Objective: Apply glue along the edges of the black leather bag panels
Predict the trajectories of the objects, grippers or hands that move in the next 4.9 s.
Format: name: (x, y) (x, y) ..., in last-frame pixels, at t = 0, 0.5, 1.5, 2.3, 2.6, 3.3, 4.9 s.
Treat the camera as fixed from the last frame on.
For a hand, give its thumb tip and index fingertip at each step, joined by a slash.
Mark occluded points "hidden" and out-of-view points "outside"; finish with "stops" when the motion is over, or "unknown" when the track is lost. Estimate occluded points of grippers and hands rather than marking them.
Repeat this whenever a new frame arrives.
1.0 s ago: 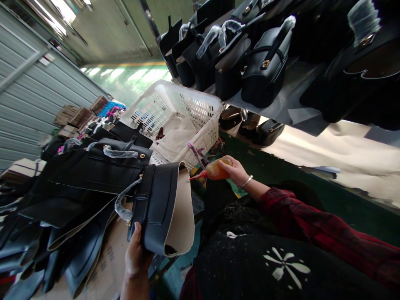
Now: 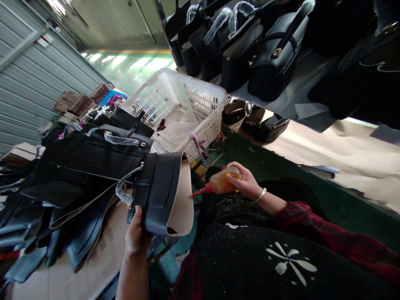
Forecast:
black leather bag shell with beige lining: (161, 193) (163, 192) (163, 192) (163, 192) (163, 193) hidden (137, 162)
amber glue squeeze bottle with red nozzle: (222, 182) (224, 191) (224, 206) (228, 200) (228, 202) (224, 200) (233, 177)
right hand: (223, 176)/(226, 171) (224, 185)/(226, 179) (226, 196)/(226, 192) (230, 193)/(231, 188) (230, 196)/(232, 189) (228, 187)/(218, 192) (239, 165)/(229, 165)

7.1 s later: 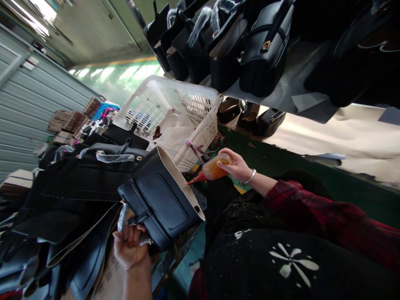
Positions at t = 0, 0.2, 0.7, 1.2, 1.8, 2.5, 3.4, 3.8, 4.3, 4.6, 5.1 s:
amber glue squeeze bottle with red nozzle: (214, 168) (216, 171) (220, 170) (221, 178) (216, 172) (224, 182) (226, 184) (229, 190) (232, 191) stops
right hand: (214, 163)/(218, 158) (216, 165)/(219, 160) (220, 165)/(223, 161) (221, 172)/(222, 169) (217, 165)/(219, 164) (224, 175)/(226, 172) (226, 175)/(226, 174) (230, 183)/(231, 178) (234, 187)/(234, 179) stops

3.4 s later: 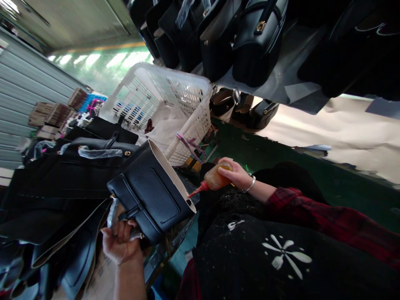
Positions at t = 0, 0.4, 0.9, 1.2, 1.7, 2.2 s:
amber glue squeeze bottle with red nozzle: (216, 178) (219, 184) (222, 184) stops
right hand: (216, 169)/(217, 167) (220, 177)/(222, 172) (223, 181)/(224, 173) stops

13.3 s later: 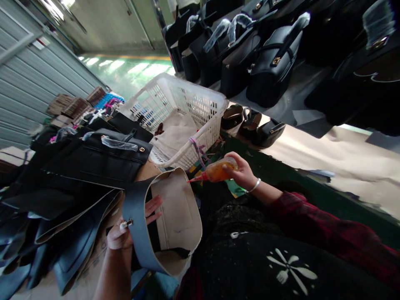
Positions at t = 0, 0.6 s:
amber glue squeeze bottle with red nozzle: (219, 171) (225, 189)
right hand: (220, 166)/(224, 161) (226, 181)/(227, 178)

